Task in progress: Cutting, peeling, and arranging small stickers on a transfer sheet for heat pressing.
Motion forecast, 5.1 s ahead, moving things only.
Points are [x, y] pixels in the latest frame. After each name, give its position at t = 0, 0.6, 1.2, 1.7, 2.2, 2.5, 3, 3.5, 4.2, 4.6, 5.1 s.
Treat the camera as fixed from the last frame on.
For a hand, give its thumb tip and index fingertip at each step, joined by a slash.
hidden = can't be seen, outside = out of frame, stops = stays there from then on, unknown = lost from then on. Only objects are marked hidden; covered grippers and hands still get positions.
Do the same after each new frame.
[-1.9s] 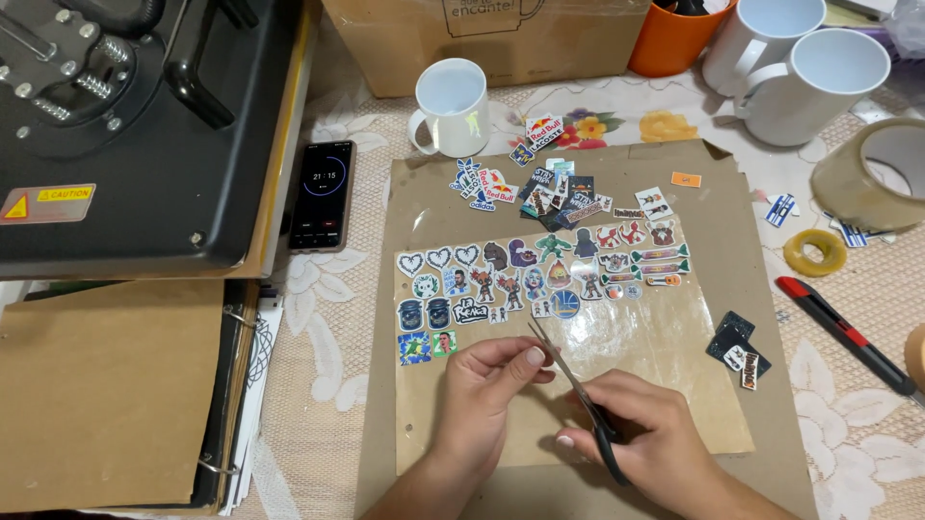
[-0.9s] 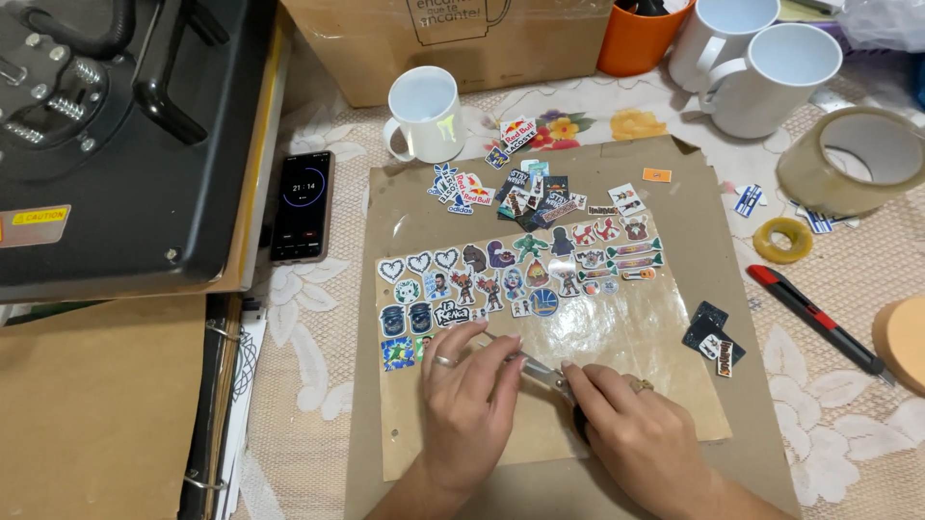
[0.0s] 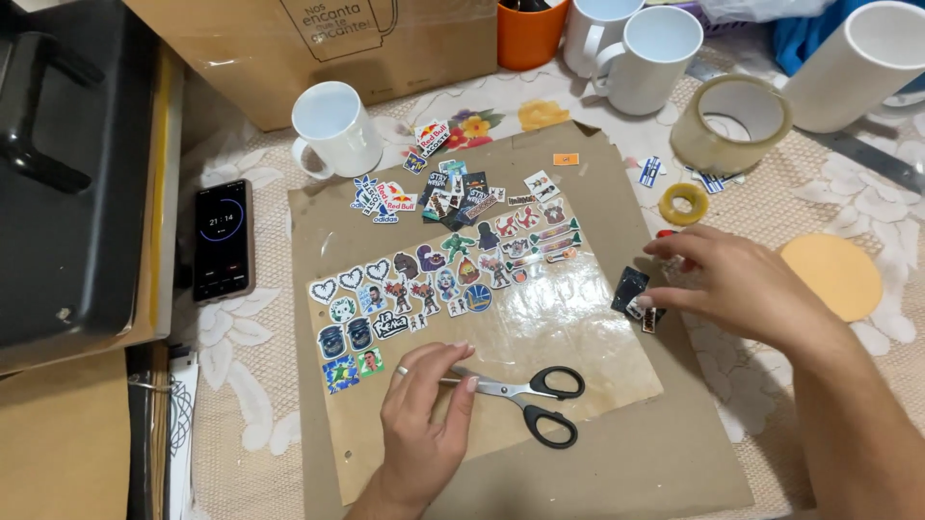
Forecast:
black pirate skull sticker: [629, 299] [629, 296] [583, 365] [529, 446] [519, 435] [513, 421] [499, 414] [392, 361] [396, 360] [385, 368] [377, 374]
narrow brown lettered sticker: [650, 318] [635, 312] [631, 318] stops
left hand: [472, 376]/[465, 347] [510, 397]/[492, 339] [517, 404]/[454, 354] [504, 420]/[504, 414] [501, 412]/[472, 413] [509, 412]/[508, 407] [488, 408]/[444, 404] [389, 422]/[295, 377] [415, 438]/[335, 374] [416, 438]/[339, 379] [418, 440]/[358, 383]
right hand: [642, 297]/[648, 257] [632, 269]/[620, 259] [580, 326]/[579, 328] [543, 420]/[531, 427] [534, 408]/[529, 411] [530, 423]/[525, 413] [521, 414]/[514, 402] [394, 349]/[400, 326] [402, 348]/[407, 317] [391, 357]/[392, 331] [392, 367]/[384, 355]

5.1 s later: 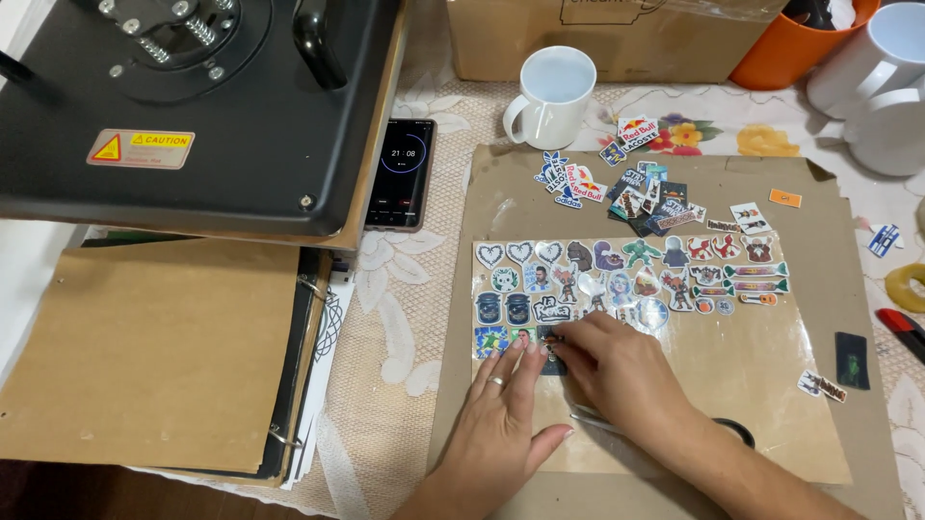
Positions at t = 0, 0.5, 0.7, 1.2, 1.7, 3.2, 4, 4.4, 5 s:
black sticker with green figure: [853, 361] [853, 361] [853, 361] [853, 361] [846, 353] [793, 496] [569, 351] [582, 353] [590, 363]
left hand: [570, 429]/[539, 354] [569, 427]/[539, 354] [565, 427]/[547, 351] [554, 394]/[559, 356] [631, 414]/[642, 403] [771, 485]/[792, 484] [602, 453]/[556, 378] [569, 440]/[542, 378] [558, 332]/[548, 332]
right hand: [562, 349]/[553, 334] [580, 409]/[558, 359] [596, 384]/[578, 360] [919, 425]/[916, 404] [848, 375]/[860, 342] [835, 508]/[801, 495] [578, 332]/[588, 304] [595, 333]/[604, 307] [603, 351]/[603, 320]

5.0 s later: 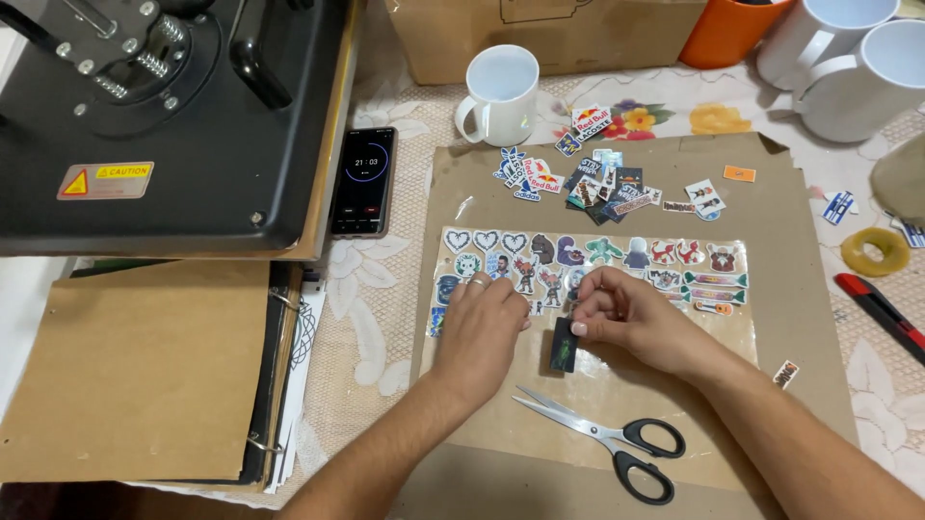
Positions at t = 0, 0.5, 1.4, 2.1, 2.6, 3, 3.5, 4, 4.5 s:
black sticker with green figure: [564, 345] [561, 346] [526, 338] [526, 338] [537, 334] stops
left hand: [528, 318]/[519, 318] [417, 266]/[427, 271] [502, 374]/[511, 352] [527, 400]/[524, 347] [539, 407]/[537, 332] [544, 418]/[549, 332] [515, 382]/[486, 285] [467, 366]/[472, 354] [501, 324]/[469, 358]
right hand: [574, 332]/[573, 302] [573, 332]/[572, 305] [532, 322]/[542, 296] [533, 327]/[539, 296] [682, 258]/[715, 220] [803, 393]/[795, 373] [756, 394]/[757, 382] [743, 371]/[723, 368] [679, 332]/[679, 334]

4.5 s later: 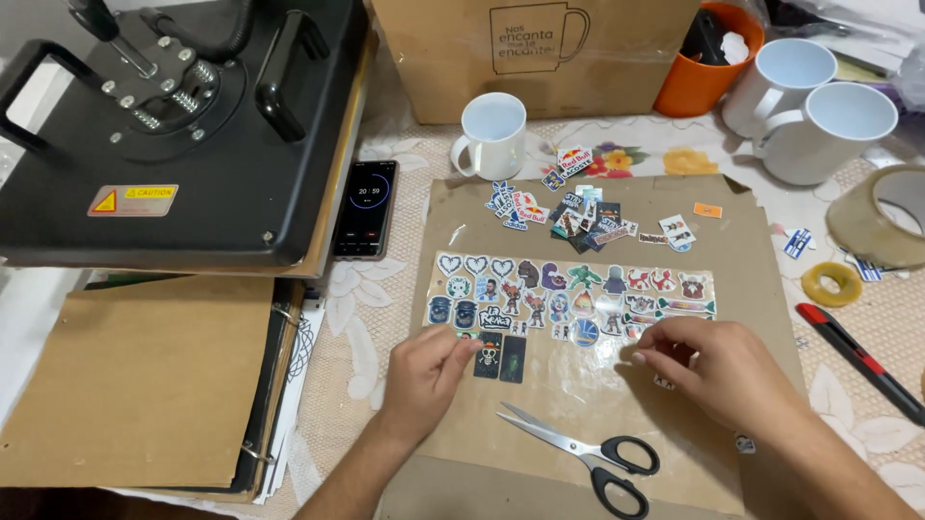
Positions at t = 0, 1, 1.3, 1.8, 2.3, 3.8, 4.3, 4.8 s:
bunch of dark Star Wars stickers: [587, 224] [592, 221] [608, 199] [625, 216] [578, 322] [555, 371] [533, 362] [525, 357]
black sticker with green figure: hidden hidden hidden hidden [611, 236] [611, 236] [604, 234] [630, 205]
left hand: [475, 344]/[445, 376] [440, 304]/[451, 296] [442, 304]/[451, 295] [445, 308]/[454, 298] [523, 362]/[512, 306] [550, 363]/[575, 349] [533, 363]/[548, 341] [521, 342]/[536, 332]
right hand: [643, 357]/[643, 359] [604, 219]/[623, 202] [630, 196]/[621, 181] [626, 207]/[636, 194] [582, 326]/[588, 308] [580, 373]/[576, 331] [618, 246]/[613, 223] [639, 210]/[632, 201]

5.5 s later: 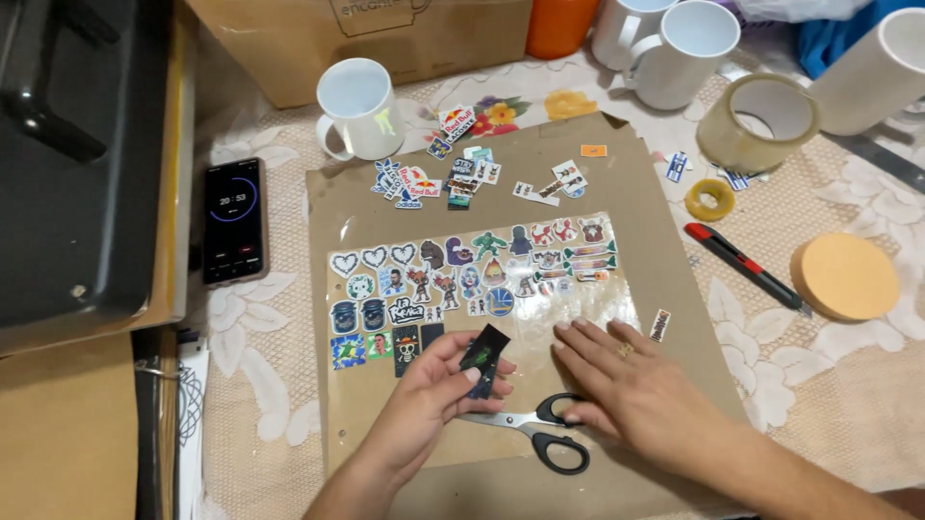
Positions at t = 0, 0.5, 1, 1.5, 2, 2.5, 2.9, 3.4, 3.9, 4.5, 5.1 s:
bunch of dark Star Wars stickers: [480, 377] [472, 369] [434, 365] [417, 377] [475, 402] [491, 398] [485, 382] [520, 377] [531, 377] [570, 402] [570, 402]
black sticker with green figure: [484, 350] [484, 351] [468, 345] [452, 347] [482, 365] [491, 357] [477, 348] [534, 402] [540, 408] stops
black Star Wars sticker: [464, 170] [464, 170] [464, 186] [530, 160] [534, 338] [527, 374] [518, 366] [525, 369] [539, 372] hidden hidden
blue and teal sticker: hidden hidden hidden hidden hidden hidden hidden [571, 325] [576, 313] [569, 348] [541, 355]
left hand: [479, 369]/[492, 342] [480, 370]/[490, 347] [460, 358]/[475, 337] [459, 352]/[464, 340] [485, 347]/[511, 340] [515, 357]/[521, 347] [502, 349]/[509, 335] [530, 378]/[524, 353] [541, 389]/[536, 334] [556, 368]/[563, 341] [529, 360]/[521, 339]
right hand: [563, 415]/[556, 346] [636, 289]/[633, 280] [451, 217]/[452, 170] [524, 141]/[518, 141] [580, 376]/[570, 358] [575, 423]/[561, 407] [590, 409]/[576, 392] [584, 331]/[566, 311] [587, 324]/[576, 301] [573, 354]/[564, 331] [568, 371]/[558, 352]

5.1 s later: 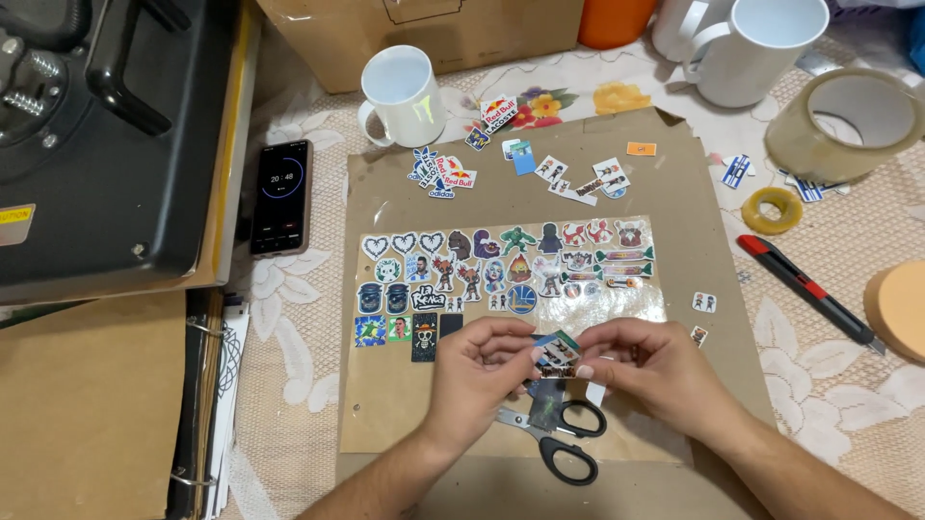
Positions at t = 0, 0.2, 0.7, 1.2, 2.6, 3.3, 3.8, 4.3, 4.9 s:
blue and teal sticker: [556, 350] [557, 352] [528, 345] stops
small white picture sticker: [552, 360] [558, 361] [585, 337] [708, 303] [697, 307] [659, 341] [659, 341] [659, 341] hidden
left hand: [539, 352]/[535, 330] [544, 355]/[535, 333] [544, 353]/[539, 347] [542, 382]/[557, 369] [554, 385]/[558, 380] [534, 380]/[542, 385] [533, 384]/[540, 386] [538, 378]/[547, 375] [536, 371]/[543, 364]
right hand: [581, 370]/[574, 349] [575, 366]/[572, 360] [601, 339]/[599, 328] [707, 291]/[694, 285] [700, 312]/[701, 289] [523, 187]/[525, 157] [516, 177]/[521, 154] [530, 162]/[527, 157] [535, 158]/[530, 172]

